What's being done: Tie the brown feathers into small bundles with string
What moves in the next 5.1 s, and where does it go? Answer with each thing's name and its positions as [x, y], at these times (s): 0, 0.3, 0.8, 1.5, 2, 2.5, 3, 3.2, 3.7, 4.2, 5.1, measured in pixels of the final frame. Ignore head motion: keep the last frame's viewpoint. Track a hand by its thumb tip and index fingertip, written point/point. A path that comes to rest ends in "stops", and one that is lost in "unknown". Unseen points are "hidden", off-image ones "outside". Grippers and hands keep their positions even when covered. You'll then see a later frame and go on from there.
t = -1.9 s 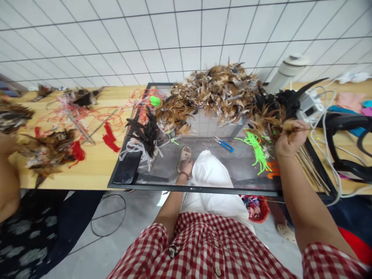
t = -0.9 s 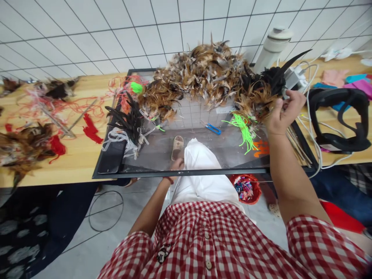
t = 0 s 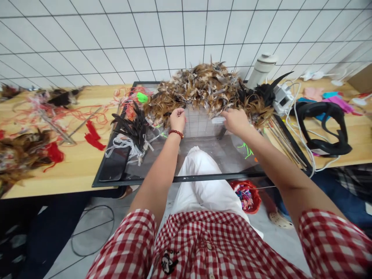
blue thread snips: [238, 131] [238, 131] [238, 131] [238, 131] [238, 131] [238, 131] [238, 131] [238, 131] [238, 131] [237, 132] [218, 127]
small bunch of brown feathers: hidden hidden hidden hidden [197, 114] [206, 115] [202, 117] [201, 119] [201, 119] [205, 120] [204, 120]
left hand: [184, 114]/[186, 110] [187, 116]/[189, 114] [187, 116]/[185, 109] [188, 116]/[180, 106] [184, 118]/[186, 106] [202, 116]/[203, 115] [199, 114]/[198, 116] [202, 115]/[201, 117] [202, 115]/[200, 112] [202, 119]/[205, 121] [202, 118]/[204, 120]
right hand: [225, 120]/[222, 116] [210, 106]/[209, 107] [194, 107]/[190, 101] [212, 111]/[209, 110] [208, 120]/[207, 120] [210, 113]/[210, 116] [202, 120]/[202, 121] [200, 123]/[201, 124] [203, 121]/[206, 125] [228, 128]/[230, 128] [217, 132]/[216, 130]

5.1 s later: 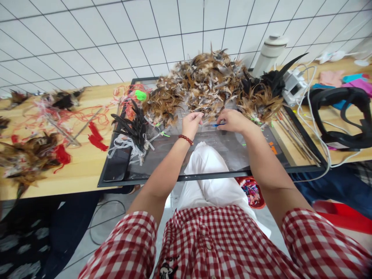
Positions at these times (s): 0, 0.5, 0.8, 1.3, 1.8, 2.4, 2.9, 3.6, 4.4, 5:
blue thread snips: [219, 123] [211, 112] [207, 113] [206, 115] [229, 116] [235, 122] stops
left hand: [203, 114]/[204, 116] [202, 113]/[203, 113] [200, 112]/[203, 113] [201, 114]/[202, 114] [202, 111]/[202, 114] [209, 113]/[207, 117] [204, 114]/[204, 111] [198, 111]/[196, 113] [204, 113]/[202, 114] [204, 112]/[202, 113]
right hand: [219, 128]/[218, 126] [208, 112]/[209, 105] [207, 114]/[206, 113] [204, 115]/[205, 119] [231, 112]/[235, 112] [204, 113]/[205, 115] [216, 107]/[214, 110] [212, 111]/[207, 111] [211, 107]/[207, 110] [209, 107]/[211, 114]

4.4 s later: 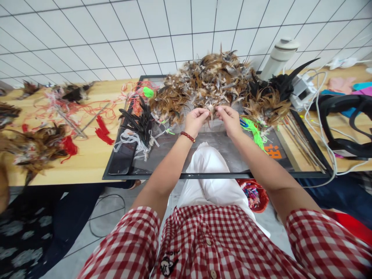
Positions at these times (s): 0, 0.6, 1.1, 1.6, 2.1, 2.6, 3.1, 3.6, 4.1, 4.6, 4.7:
small bunch of brown feathers: [212, 112] [212, 112] [211, 114] [209, 115] [210, 117] [205, 116] [202, 118] [204, 116] [199, 102] stops
left hand: [210, 112]/[208, 113] [210, 111]/[208, 113] [212, 112]/[209, 111] [210, 108]/[207, 111] [217, 114]/[212, 116] [202, 104]/[198, 110] [197, 103]/[192, 110] [206, 106]/[201, 111] [198, 94]/[194, 100] [200, 98]/[195, 102] [201, 98]/[196, 102]
right hand: [217, 106]/[213, 110] [216, 107]/[217, 114] [210, 114]/[210, 119] [210, 113]/[209, 121] [207, 116]/[210, 126] [209, 119]/[210, 123] [209, 125]/[208, 126] [220, 100]/[219, 106] [219, 94]/[216, 98] [205, 102]/[206, 107] [205, 102]/[206, 107]

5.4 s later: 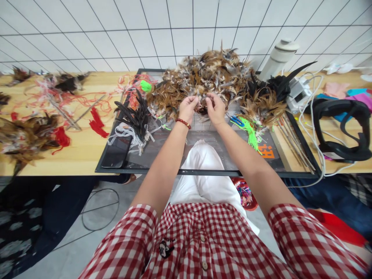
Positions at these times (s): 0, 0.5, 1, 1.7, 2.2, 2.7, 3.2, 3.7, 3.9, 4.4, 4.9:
small bunch of brown feathers: [201, 103] [203, 104] [203, 104] [201, 104] [201, 105] [201, 106] [204, 104] [206, 102] [206, 103] [193, 100] [204, 104]
left hand: [201, 96]/[197, 100] [208, 100]/[201, 103] [207, 101]/[203, 104] [204, 97]/[199, 102] [206, 102]/[202, 106] [203, 97]/[202, 105] [206, 100]/[203, 103] [206, 97]/[205, 96] [208, 99]/[208, 99] [190, 94]/[191, 98] [206, 100]/[204, 100]
right hand: [207, 99]/[205, 97] [205, 100]/[203, 99] [205, 99]/[202, 100] [204, 99]/[202, 99] [203, 101]/[199, 99] [204, 99]/[203, 104] [210, 96]/[208, 100] [207, 98]/[207, 98] [207, 98]/[205, 98] [204, 108]/[201, 107] [205, 99]/[210, 98]

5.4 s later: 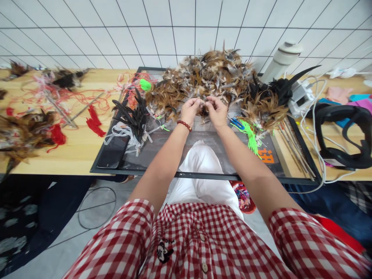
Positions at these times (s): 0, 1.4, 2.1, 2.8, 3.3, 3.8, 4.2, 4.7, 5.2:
small bunch of brown feathers: [203, 105] [205, 105] [204, 105] [204, 107] [204, 100] [205, 102] [196, 102] [207, 108] [203, 105]
left hand: [203, 98]/[202, 103] [206, 101]/[204, 105] [208, 101]/[204, 108] [207, 103]/[204, 111] [206, 97]/[204, 97] [205, 99]/[206, 102] [195, 94]/[196, 98] [206, 108]/[207, 111] [199, 105]/[201, 107]
right hand: [205, 101]/[205, 99] [206, 100]/[205, 101] [206, 102]/[199, 98] [206, 102]/[202, 104] [221, 95]/[215, 96] [208, 98]/[205, 99] [202, 115]/[202, 114] [206, 108]/[204, 109] [207, 104]/[207, 103]

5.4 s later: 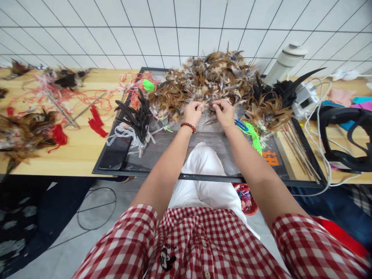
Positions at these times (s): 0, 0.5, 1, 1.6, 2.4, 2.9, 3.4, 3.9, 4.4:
small bunch of brown feathers: [207, 105] [195, 98] [206, 100] [198, 101] [202, 98] [206, 103] [204, 101] [206, 107] [204, 106]
left hand: [202, 106]/[204, 107] [196, 94]/[195, 98] [207, 95]/[205, 100] [196, 96]/[196, 101] [201, 99]/[201, 101] [207, 102]/[204, 105] [203, 104]/[203, 106] [208, 104]/[204, 108] [204, 101]/[202, 105]
right hand: [213, 103]/[212, 104] [216, 111]/[213, 106] [204, 116]/[199, 114] [214, 102]/[215, 98] [206, 105]/[207, 109] [216, 96]/[215, 102] unknown

